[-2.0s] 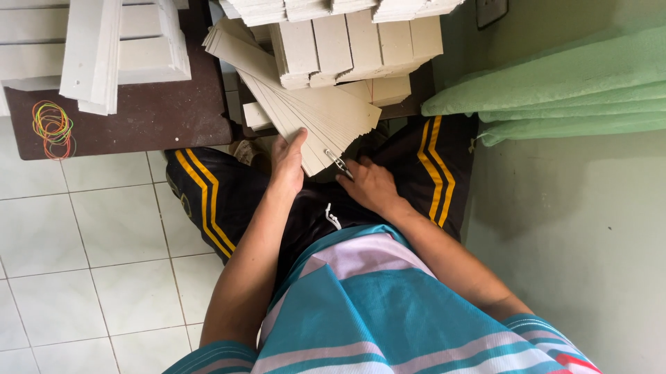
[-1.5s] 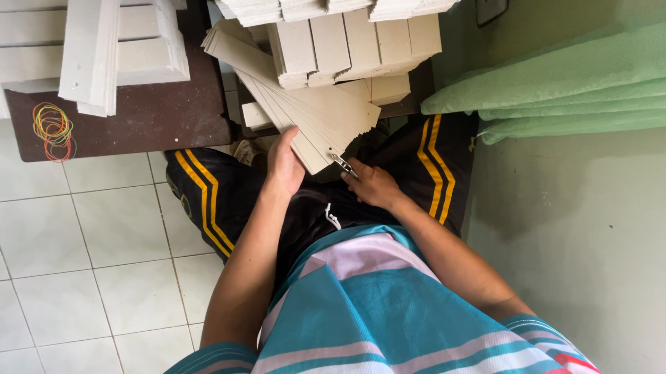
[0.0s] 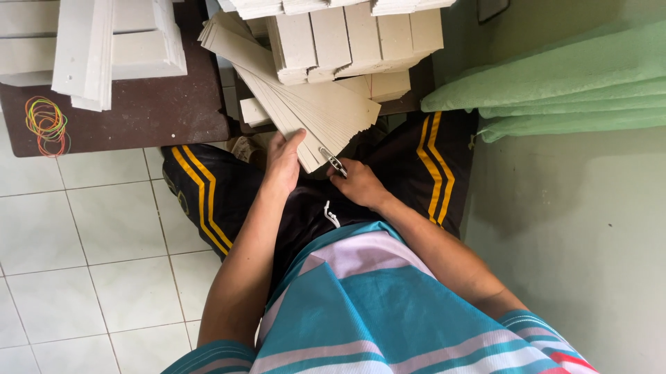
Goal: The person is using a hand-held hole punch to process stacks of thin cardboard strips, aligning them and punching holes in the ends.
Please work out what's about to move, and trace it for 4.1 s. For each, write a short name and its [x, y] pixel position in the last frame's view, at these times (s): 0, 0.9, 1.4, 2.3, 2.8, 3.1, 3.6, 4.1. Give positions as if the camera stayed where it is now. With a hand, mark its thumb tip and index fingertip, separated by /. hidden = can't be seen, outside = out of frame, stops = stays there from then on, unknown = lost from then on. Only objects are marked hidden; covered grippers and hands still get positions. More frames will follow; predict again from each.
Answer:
left hand: [307, 131]/[301, 127] [307, 128]/[298, 129] [310, 126]/[300, 126] [306, 125]/[299, 125] [283, 128]/[288, 128] [286, 125]/[288, 128] [289, 124]/[289, 131] [292, 121]/[293, 128]
right hand: [330, 178]/[330, 174] [332, 181]/[337, 180] [323, 182]/[324, 185] [338, 179]/[338, 174] [337, 177]/[341, 178] [335, 180]/[343, 183] [326, 182]/[336, 190] [320, 179]/[330, 181]

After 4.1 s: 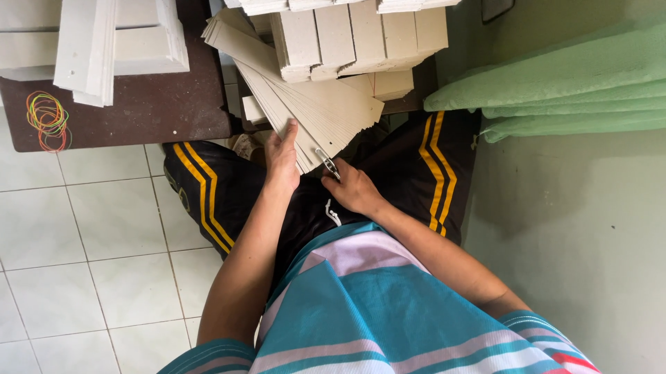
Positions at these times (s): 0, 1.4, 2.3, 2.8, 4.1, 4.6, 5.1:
left hand: [295, 119]/[295, 127] [303, 124]/[296, 129] [301, 127]/[296, 131] [302, 122]/[297, 123] [295, 124]/[296, 124] [305, 129]/[300, 129] [285, 120]/[294, 119]
right hand: [322, 178]/[332, 180] [327, 181]/[334, 189] [332, 173]/[340, 169] [335, 177]/[335, 178] [321, 183]/[325, 179] [334, 174]/[344, 172] [342, 174]/[342, 172]

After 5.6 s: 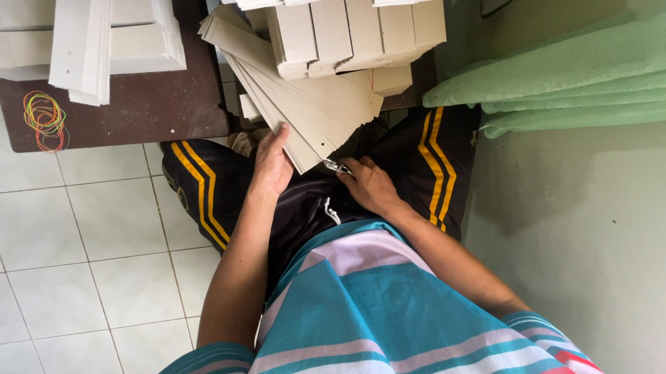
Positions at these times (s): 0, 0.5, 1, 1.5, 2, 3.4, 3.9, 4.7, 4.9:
metal hand-held hole punch: [338, 167] [337, 167] [326, 167] [328, 163] [334, 157] [324, 166] [325, 165] [333, 164] [328, 172]
left hand: [286, 125]/[291, 124] [287, 125]/[290, 127] [288, 125]/[291, 129] [299, 121]/[298, 119] stops
right hand: [340, 173]/[341, 163] [336, 176]/[343, 178] [324, 180]/[331, 187] [323, 181]/[321, 175] [334, 171]/[342, 170] [319, 181]/[321, 177] [323, 178]/[328, 173] [333, 177]/[341, 180] [328, 182]/[338, 189]

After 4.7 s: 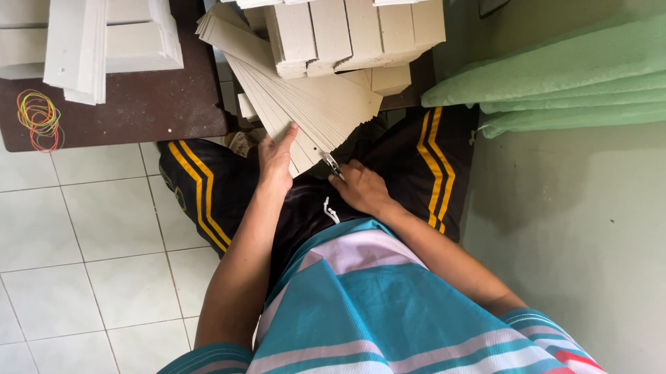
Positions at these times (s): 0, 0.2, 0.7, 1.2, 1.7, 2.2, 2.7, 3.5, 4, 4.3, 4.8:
metal hand-held hole punch: [332, 164] [328, 172] [321, 167] [326, 163] [334, 163] [337, 169] [323, 169] [323, 167] [327, 164] [327, 172] [390, 97]
left hand: [297, 126]/[291, 129] [299, 124]/[293, 128] [300, 124]/[294, 125] [294, 121]/[296, 121] [294, 124]/[296, 125] [285, 121]/[296, 119] [280, 126]/[289, 125] [287, 119]/[295, 116] [288, 120]/[294, 118] [291, 115]/[296, 116] [305, 111]/[295, 115]
right hand: [332, 177]/[340, 180] [327, 182]/[337, 189] [318, 180]/[327, 181] [324, 177]/[327, 173] [336, 177]/[336, 173] [339, 181]/[345, 180] [323, 178]/[333, 185] [317, 182]/[325, 180] [329, 179]/[338, 178] [333, 182]/[333, 173] [379, 110]/[382, 113]

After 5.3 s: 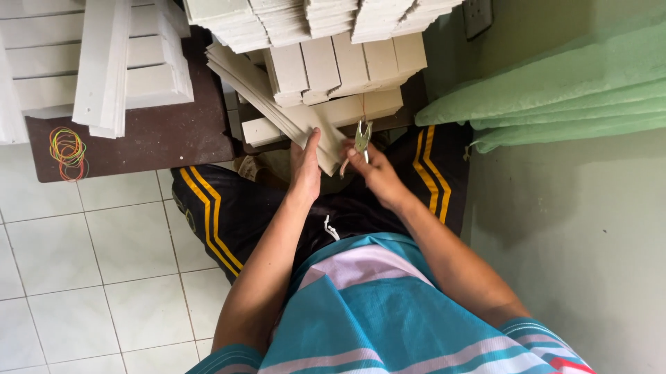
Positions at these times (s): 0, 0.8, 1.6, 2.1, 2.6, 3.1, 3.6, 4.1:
metal hand-held hole punch: [362, 141] [347, 170] [347, 169] [347, 169] [367, 166] [442, 151] [436, 147] [436, 166]
bundle of thin cardboard strips: [277, 106] [237, 105] [252, 110] [243, 107] [132, 81] [57, 20] [95, 9] [78, 31]
left hand: [317, 134]/[301, 136] [269, 156]/[242, 147] [278, 154]/[243, 125] [253, 147]/[239, 138] [142, 123]/[135, 101] [52, 51]/[61, 41] [120, 72]/[53, 40] [23, 9]/outside
right hand: [345, 149]/[339, 145] [335, 177]/[328, 178] [334, 177]/[331, 180] [334, 176]/[333, 179] [358, 179]/[354, 175] [430, 154]/[425, 149] [426, 150]/[423, 145] [427, 172]/[431, 170]

